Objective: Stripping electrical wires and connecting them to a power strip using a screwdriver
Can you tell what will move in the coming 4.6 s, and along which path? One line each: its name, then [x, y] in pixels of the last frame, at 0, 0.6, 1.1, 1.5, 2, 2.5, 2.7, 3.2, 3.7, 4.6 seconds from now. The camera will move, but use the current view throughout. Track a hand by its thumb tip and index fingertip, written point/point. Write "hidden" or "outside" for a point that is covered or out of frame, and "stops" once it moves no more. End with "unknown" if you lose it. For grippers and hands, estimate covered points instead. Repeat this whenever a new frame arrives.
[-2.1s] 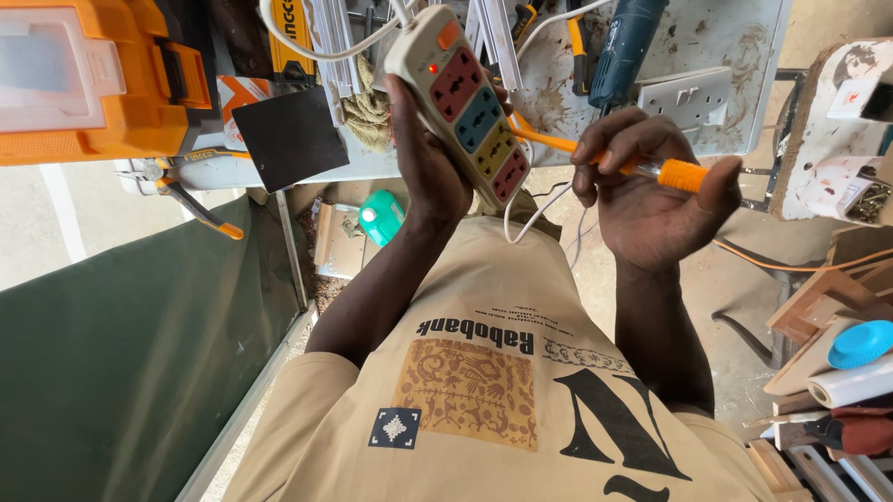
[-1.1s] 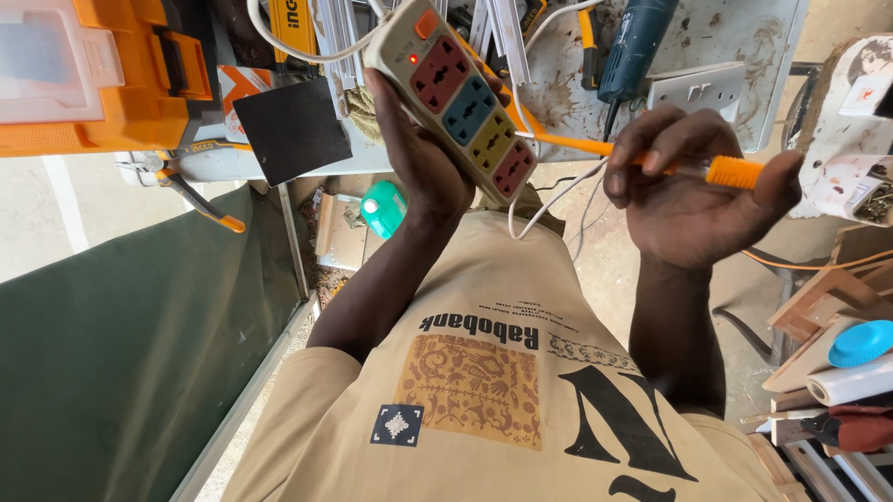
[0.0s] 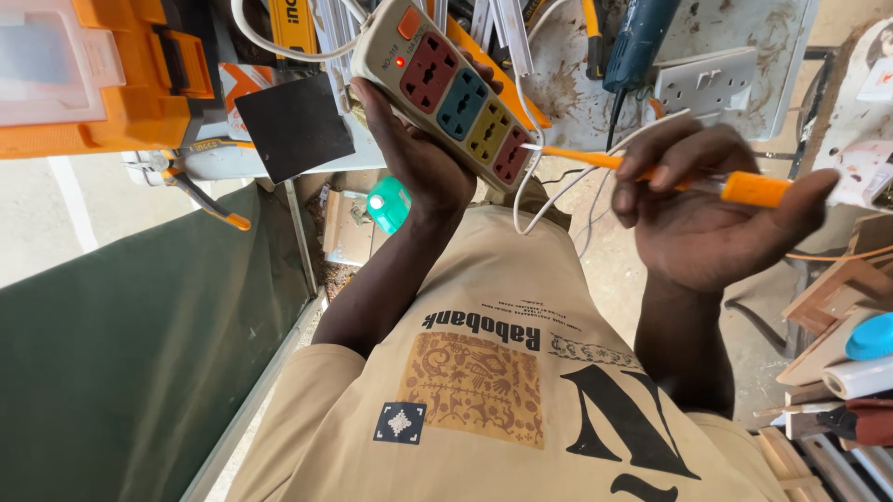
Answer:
white power strip with coloured sockets: [449, 98] [458, 97] [450, 82] outside outside stops
orange tester screwdriver: [661, 173] [602, 164] [705, 155] [778, 161] [797, 19] [728, 12] stops
white electrical cable: [520, 230] [520, 230] [520, 230] [520, 230] [520, 230] [554, 173] [575, 176] [557, 158] [529, 237] [529, 237]
left hand: [358, 93]/[444, 45] [385, 106]/[430, 47] [432, 53]/[446, 39] outside [547, 58]/[528, 42] [657, 143]/[640, 145] [706, 148]/[683, 158] [695, 127]/[678, 127] [599, 116]/[585, 121] [556, 246]/[557, 235]
right hand: [820, 182]/[659, 189] [731, 146]/[597, 172] [880, 176]/[719, 151] [850, 115]/[795, 136] [786, 24]/[805, 10] [854, 26]/[838, 35] [824, 83]/[779, 104] [673, 173]/[664, 181] [562, 189]/[561, 181] [608, 184]/[602, 197]

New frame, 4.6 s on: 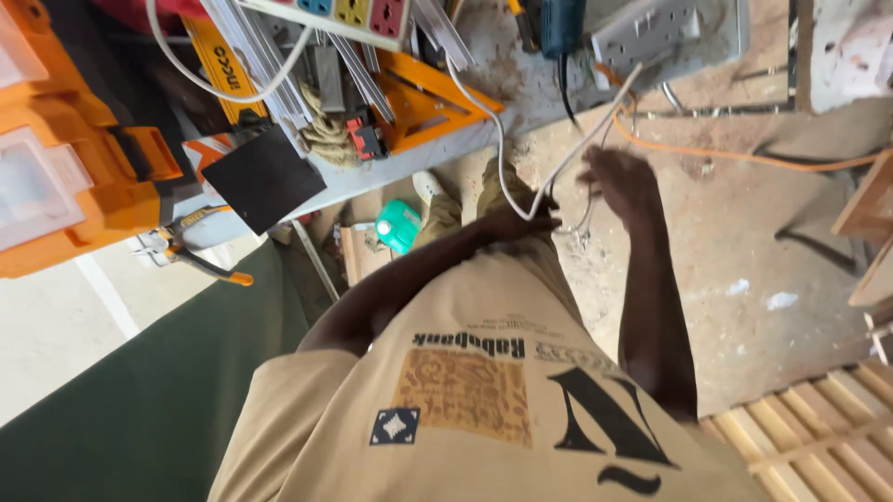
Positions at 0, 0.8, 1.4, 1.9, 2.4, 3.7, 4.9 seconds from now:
left hand: [556, 219]/[556, 208] [538, 213]/[543, 195] [527, 207]/[531, 196] [494, 223]/[491, 212] [573, 226]/[562, 243] [460, 251]/[468, 239] [515, 405]/[539, 394]
right hand: [589, 144]/[589, 159] [632, 67]/[619, 60] [657, 112]/[662, 85] [532, 191]/[533, 191] [599, 197]/[593, 203] outside [471, 241]/[474, 251]

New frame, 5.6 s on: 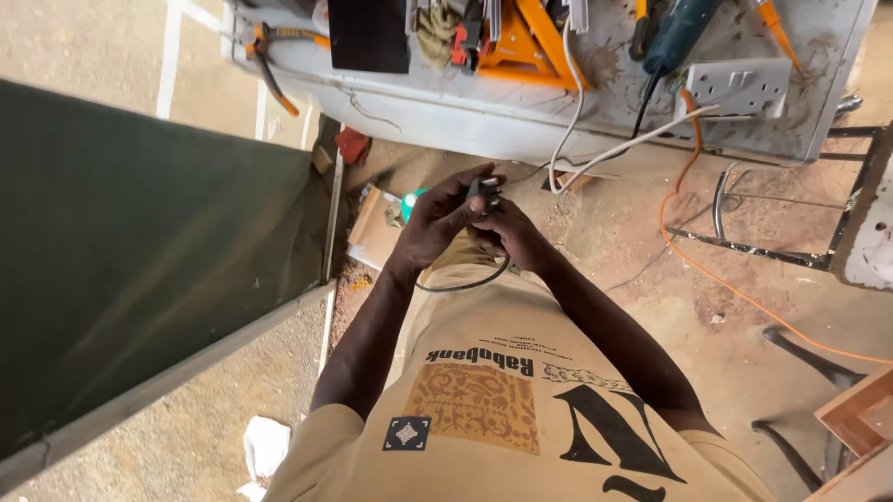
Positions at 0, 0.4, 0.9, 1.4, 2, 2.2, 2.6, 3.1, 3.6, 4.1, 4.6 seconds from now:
black plug with cord: [483, 195] [467, 60] outside outside outside outside outside outside outside outside outside
left hand: [486, 201]/[491, 170] [465, 55]/[462, 44] outside outside outside outside outside outside outside outside outside
right hand: [469, 217]/[466, 226] [477, 75]/[482, 75] outside outside outside outside outside outside outside outside outside

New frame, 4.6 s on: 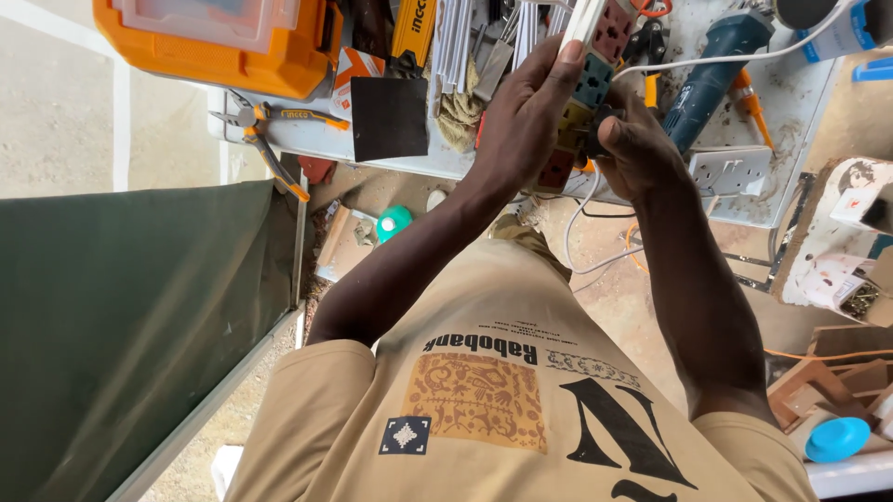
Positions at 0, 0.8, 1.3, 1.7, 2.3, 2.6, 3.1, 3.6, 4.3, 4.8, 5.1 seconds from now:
white power strip with coloured sockets: [589, 78] [599, 85] [597, 72] [602, 102] [539, 89] [506, 79] [520, 99] [520, 107] [536, 76] [533, 4] [541, 2]
black plug with cord: [597, 132] [587, 137] [576, 125] [559, 157] [537, 141] [519, 128] [524, 144] [525, 150] [532, 119] [527, 43] [526, 35]
white electrical cable: [576, 272] [576, 272] [576, 272] [576, 272] [576, 272] [576, 272] [576, 272] [576, 272] [576, 272] [604, 271] [592, 267]
left hand: [574, 49]/[582, 72] [583, 65]/[601, 37] [583, 69]/[600, 46] [568, 174]/[563, 110] [556, 161]/[541, 125] [538, 142]/[516, 105] [545, 157]/[526, 119] [543, 160]/[524, 124] [558, 122]/[530, 98] [549, 42]/outside [555, 51]/[549, 11]
right hand: [604, 128]/[556, 79] [588, 136]/[576, 97] [604, 113]/[581, 71] [571, 174]/[584, 119] [559, 155]/[599, 97] [798, 189]/[792, 189] [678, 78]/[716, 85] [678, 69]/[734, 67] [679, 71]/[742, 68] outside [770, 27]/outside

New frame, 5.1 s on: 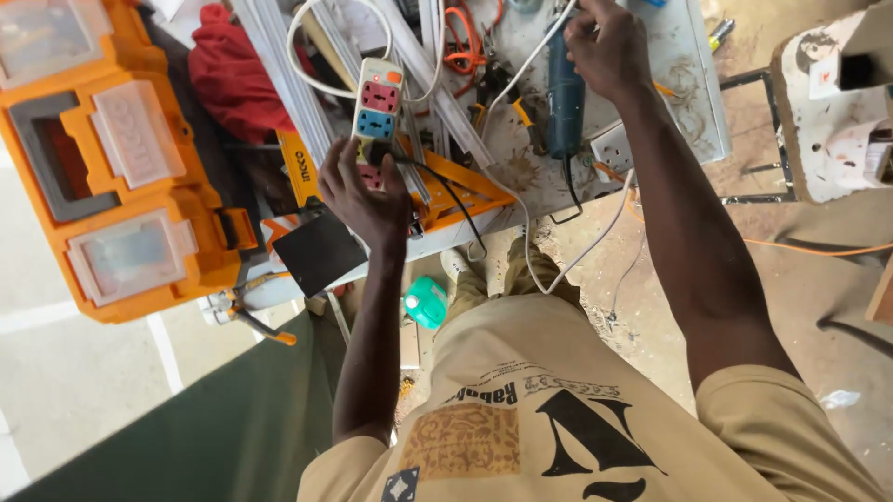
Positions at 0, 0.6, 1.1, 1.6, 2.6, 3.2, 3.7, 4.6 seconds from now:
dark teal angle grinder: [565, 81] [577, 56] [551, 43] [554, 81] [531, 136] [507, 126] [474, 134] [526, 155]
left hand: [395, 157]/[367, 138] [565, 73]/[547, 43] [564, 95]/[547, 65] [570, 167]/[534, 67] [519, 210]/[514, 150] [527, 212]/[511, 162] [500, 203]/[471, 154] [561, 221]/[502, 138]
right hand: [571, 32]/[567, 3] [517, 58]/[507, 12] [619, 31]/[606, 37] [594, 53]/[553, 52] outside [569, 52]/[584, 65] [513, 108]/[503, 117] [555, 121]/[509, 115]

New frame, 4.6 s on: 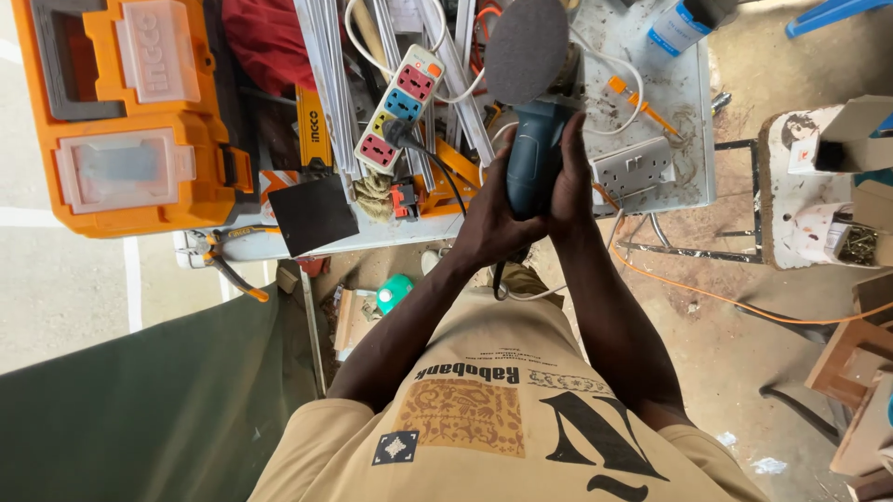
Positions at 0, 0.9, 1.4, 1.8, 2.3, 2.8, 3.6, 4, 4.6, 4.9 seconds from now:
white power strip with coloured sockets: [400, 107] [400, 107] [408, 110] [412, 109] [419, 112] [419, 112] [419, 112] [416, 107] [416, 103] [404, 112]
dark teal angle grinder: [534, 146] [546, 163] [535, 167] [533, 164] [544, 160] [584, 104] [580, 93] [576, 89] [559, 92] [559, 92]
black plug with cord: [399, 134] [399, 134] [408, 138] [409, 136] [413, 136] [413, 136] [413, 136] [410, 133] [422, 141] [424, 151]
left hand: [558, 211]/[515, 126] [425, 131]/[400, 123] [416, 144]/[379, 114] [423, 137]/[399, 127] [445, 134]/[413, 111] [569, 183]/[544, 166] [555, 152]/[527, 148] [411, 159]/[387, 112] [419, 153]/[388, 128] [414, 176]/[393, 146]
right hand: [568, 116]/[525, 107] [585, 135]/[535, 135] [594, 140]/[523, 147] [591, 135]/[520, 143] [586, 136]/[539, 130] [566, 103]/[571, 108] [555, 100]/[585, 89] [551, 100]/[601, 84] [458, 133]/[467, 108] [411, 168]/[420, 134]

